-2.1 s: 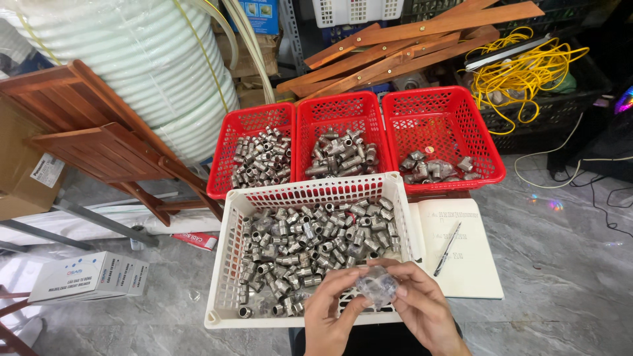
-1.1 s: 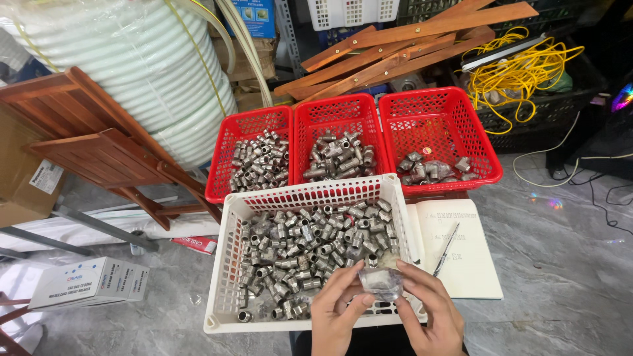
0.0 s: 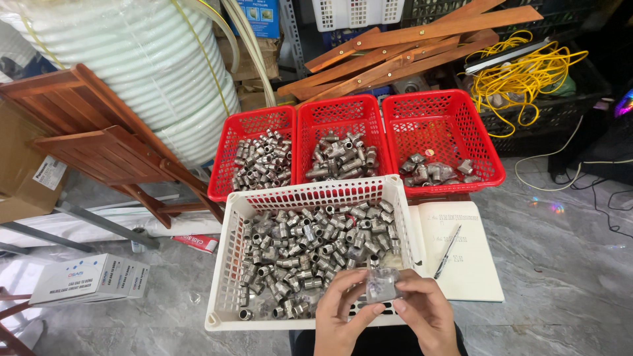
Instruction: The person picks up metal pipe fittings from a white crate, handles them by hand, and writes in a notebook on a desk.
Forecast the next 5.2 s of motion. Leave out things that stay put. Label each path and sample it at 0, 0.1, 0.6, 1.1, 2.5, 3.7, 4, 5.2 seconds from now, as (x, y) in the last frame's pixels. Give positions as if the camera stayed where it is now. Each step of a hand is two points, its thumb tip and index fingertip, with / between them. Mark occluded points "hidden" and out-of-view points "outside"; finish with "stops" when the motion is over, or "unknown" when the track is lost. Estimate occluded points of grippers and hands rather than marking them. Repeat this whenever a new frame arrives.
plastic-wrapped metal fitting: (382, 286) (382, 286) (377, 298) (384, 294) (394, 283) (460, 173) stops
black and silver pen: (447, 252) (447, 252) (447, 252) (447, 252) (447, 252) (447, 252) (458, 254) (506, 272)
left hand: (381, 307)/(370, 278) (381, 308)/(369, 277) (371, 306)/(366, 288) (404, 314)/(380, 292) (393, 307)/(386, 279) (449, 345)/(448, 337) outside (456, 326)/(461, 304)
right hand: (400, 308)/(400, 292) (397, 309)/(397, 294) (385, 313)/(392, 291) (398, 301)/(385, 275) (407, 289)/(404, 264) (454, 226)/(462, 221) (462, 243)/(453, 238) (475, 263)/(491, 275)

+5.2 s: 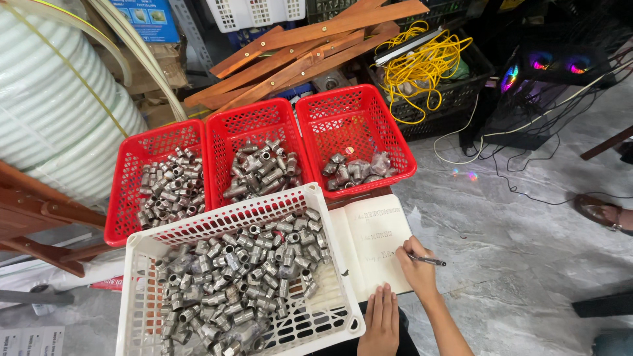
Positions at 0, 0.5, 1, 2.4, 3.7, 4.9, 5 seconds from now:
plastic-wrapped metal fitting: (251, 332) (251, 332) hidden (276, 323) (292, 309) stops
black and silver pen: (425, 260) (416, 261) (389, 264) (374, 270) stops
left hand: (394, 318)/(396, 295) (406, 338)/(403, 306) (267, 333)/(260, 317) (265, 349)/(259, 324) (276, 331)/(268, 299) (276, 337)/(278, 302) (276, 335)/(278, 302)
right hand: (404, 251)/(418, 260) (404, 244)/(406, 243) (407, 255)/(390, 240) (292, 333)/(282, 305) (309, 318)/(308, 311) (292, 333)/(289, 306) (295, 329)/(296, 296)

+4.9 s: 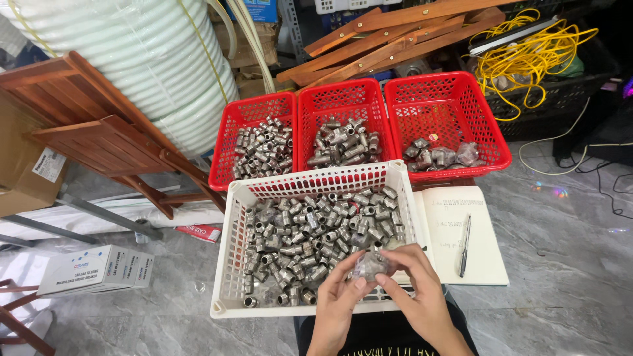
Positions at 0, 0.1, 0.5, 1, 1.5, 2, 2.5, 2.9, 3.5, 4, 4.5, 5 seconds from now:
plastic-wrapped metal fitting: (371, 267) (372, 267) (371, 273) (377, 278) (377, 280) (379, 277) (377, 280) (373, 285) (372, 283) (379, 283) (437, 153) (425, 162)
left hand: (367, 280)/(365, 254) (365, 280)/(365, 255) (363, 286)/(365, 262) (366, 294)/(364, 269) (362, 282)/(363, 277) (374, 292)/(372, 269) (369, 292)/(366, 290) (362, 289)/(359, 295) (355, 274)/(364, 287) (360, 272)/(375, 277) (386, 292)/(389, 287) (429, 305)/(425, 299)
right hand: (382, 281)/(381, 256) (384, 279)/(386, 250) (379, 289)/(380, 267) (389, 293)/(389, 265) (395, 274)/(402, 286) (402, 266)/(402, 284) (395, 260)/(399, 283) (391, 266)/(387, 281) (395, 278)/(377, 269) (391, 284)/(382, 269) (449, 151)/(448, 144) (475, 185)/(473, 179)

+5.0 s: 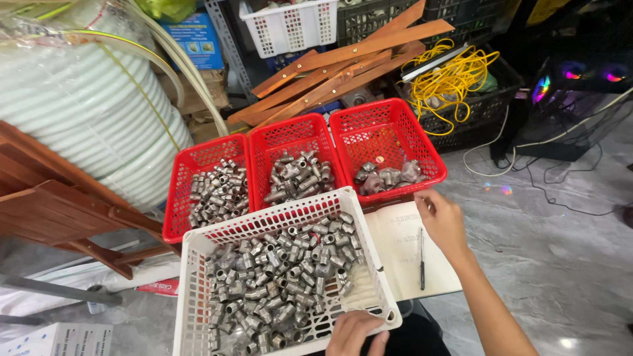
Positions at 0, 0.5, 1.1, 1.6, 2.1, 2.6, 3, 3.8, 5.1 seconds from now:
black and silver pen: (421, 259) (452, 251) (475, 257) (465, 260) (451, 261) (421, 270) (413, 270) stops
left hand: (389, 333)/(386, 328) (459, 344)/(450, 308) (436, 317)/(437, 297) (435, 320)/(435, 297) (451, 349)/(449, 318) (308, 330)/(299, 318) (288, 330)/(282, 325) (322, 340)/(321, 323) (326, 340)/(319, 317)
right hand: (419, 203)/(417, 198) (454, 244)/(446, 230) (441, 255)/(456, 264) (439, 256)/(452, 264) (446, 256)/(441, 244) (446, 259)/(425, 243) (443, 259)/(431, 238) (332, 318)/(314, 318) (349, 336)/(344, 310)

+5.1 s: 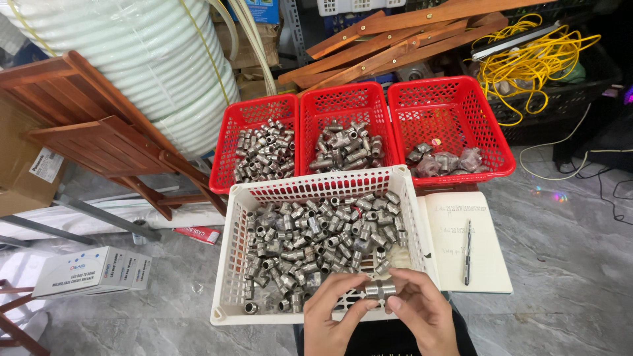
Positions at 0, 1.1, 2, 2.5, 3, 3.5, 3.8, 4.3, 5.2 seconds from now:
black and silver pen: (468, 253) (468, 253) (468, 253) (468, 253) (468, 253) (468, 253) (468, 253) (468, 253) (489, 242)
threaded steel pipe nipple: (380, 290) (372, 306) (384, 304) (386, 296) (381, 296) (376, 285) (366, 279) (262, 152) hidden
left hand: (374, 301)/(368, 279) (368, 305)/(374, 289) (391, 312)/(381, 293) (392, 314)/(389, 305) (377, 302)/(374, 289) (377, 297)/(372, 285) (365, 290)/(363, 276) (271, 155)/(264, 151) (478, 316)/(476, 294)
right hand: (392, 304)/(389, 277) (389, 306)/(373, 341) (386, 290)/(369, 301) (394, 281)/(378, 294) (379, 309)/(381, 288) (387, 287)/(380, 276) (382, 285)/(374, 274) (408, 289)/(402, 282) (490, 244)/(485, 225)

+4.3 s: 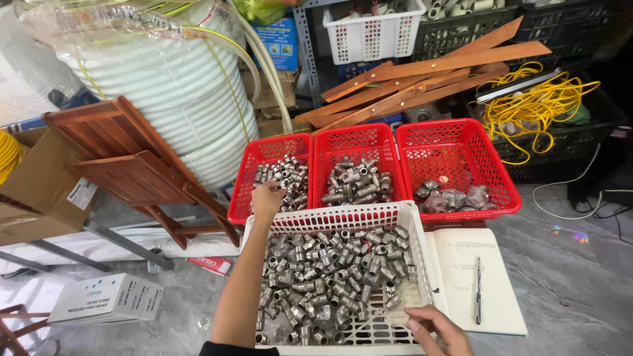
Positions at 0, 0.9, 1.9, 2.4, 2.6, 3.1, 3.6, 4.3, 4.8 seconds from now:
black and silver pen: (478, 290) (496, 281) (509, 255) (527, 255) (491, 273) (467, 288) (458, 292) stops
left hand: (284, 191)/(278, 186) outside/(482, 335) (487, 349)/(484, 335) (487, 355)/(484, 336) unknown
right hand: (413, 327)/(408, 319) (498, 285)/(492, 265) (475, 255)/(479, 264) (492, 251)/(494, 252) (487, 270)/(477, 256) (488, 292)/(466, 265) (487, 291)/(485, 273) (370, 299)/(359, 299) (371, 299)/(364, 300)

